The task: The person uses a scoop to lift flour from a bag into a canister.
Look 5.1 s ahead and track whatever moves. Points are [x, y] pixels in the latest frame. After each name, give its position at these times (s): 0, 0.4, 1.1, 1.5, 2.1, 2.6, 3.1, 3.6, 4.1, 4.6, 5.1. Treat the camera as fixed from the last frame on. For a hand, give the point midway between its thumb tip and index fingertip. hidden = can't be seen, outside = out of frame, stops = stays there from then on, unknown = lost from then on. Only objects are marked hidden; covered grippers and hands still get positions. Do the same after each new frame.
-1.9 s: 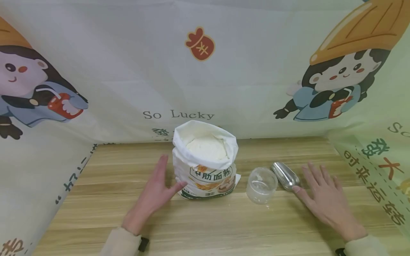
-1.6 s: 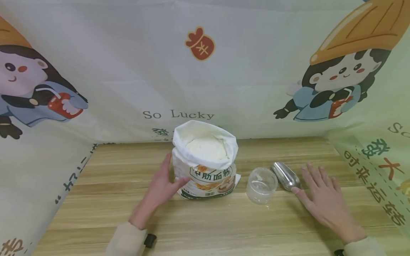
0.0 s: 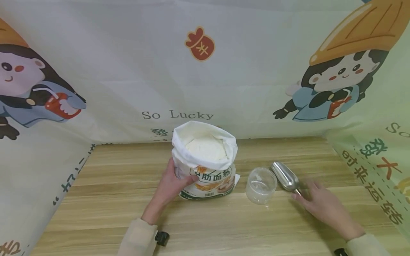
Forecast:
metal scoop: [289, 181] [289, 181] [289, 181] [289, 183] [300, 165] [291, 156] [263, 147] [242, 146] [233, 150] [227, 151] [221, 151]
right hand: [285, 183] [286, 189] [287, 193] [289, 190] [298, 174] [290, 166] [268, 157] [251, 151] [241, 153] [233, 154] [227, 153]

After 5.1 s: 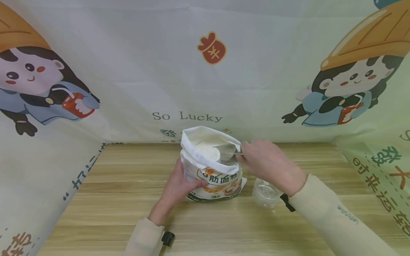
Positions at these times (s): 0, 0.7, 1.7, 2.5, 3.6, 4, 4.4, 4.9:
metal scoop: [229, 153] [225, 152] [226, 146] [232, 149] [256, 150] [271, 158] [282, 167] [296, 175]
right hand: [235, 156] [231, 156] [233, 155] [238, 157] [261, 159] [275, 166] [285, 175] [299, 183]

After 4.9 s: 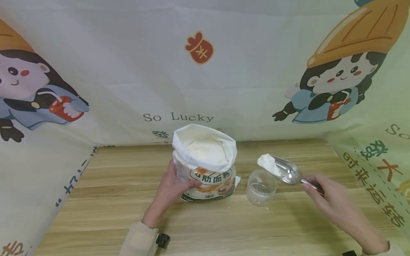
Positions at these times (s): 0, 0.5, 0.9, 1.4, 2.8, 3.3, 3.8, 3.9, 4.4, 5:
metal scoop: [287, 172] [291, 180] [290, 183] [286, 181] [278, 178] [285, 170] [280, 157] [276, 154] [253, 151] [235, 150]
right hand: [290, 180] [295, 186] [294, 188] [292, 182] [283, 176] [288, 170] [286, 166] [282, 166] [262, 162] [246, 158]

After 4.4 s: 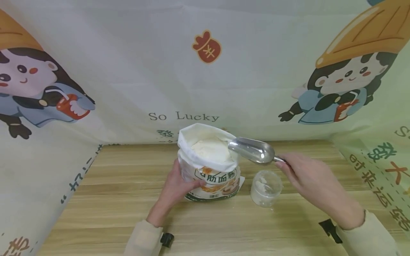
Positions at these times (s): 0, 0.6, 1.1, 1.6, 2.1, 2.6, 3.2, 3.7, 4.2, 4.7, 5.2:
metal scoop: [259, 151] [240, 150] [241, 151] [238, 153] [232, 151] [224, 150] [221, 149] [218, 147] [217, 145] [223, 143] [229, 146]
right hand: [268, 162] [251, 158] [251, 157] [247, 157] [241, 155] [233, 154] [226, 152] [225, 152] [226, 152] [232, 152] [235, 154]

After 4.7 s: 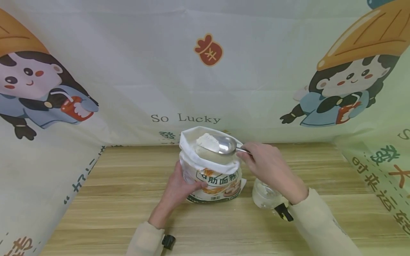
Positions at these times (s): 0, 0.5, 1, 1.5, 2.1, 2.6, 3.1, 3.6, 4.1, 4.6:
metal scoop: [224, 145] [230, 147] [239, 149] [250, 152] [271, 158] [283, 168] [295, 179] [298, 185] [296, 185] [293, 184]
right hand: [233, 154] [237, 156] [244, 158] [256, 161] [274, 166] [286, 176] [298, 185] stops

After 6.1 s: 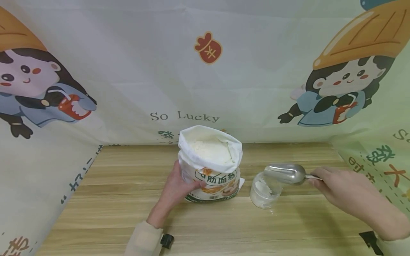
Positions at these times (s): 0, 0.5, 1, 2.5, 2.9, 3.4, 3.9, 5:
metal scoop: [291, 174] [281, 157] [265, 149] [240, 154] [237, 155] [232, 156] [227, 156] [221, 157]
right hand: [297, 176] [288, 164] [274, 153] [247, 155] [242, 157] [236, 156] [230, 159] [226, 160]

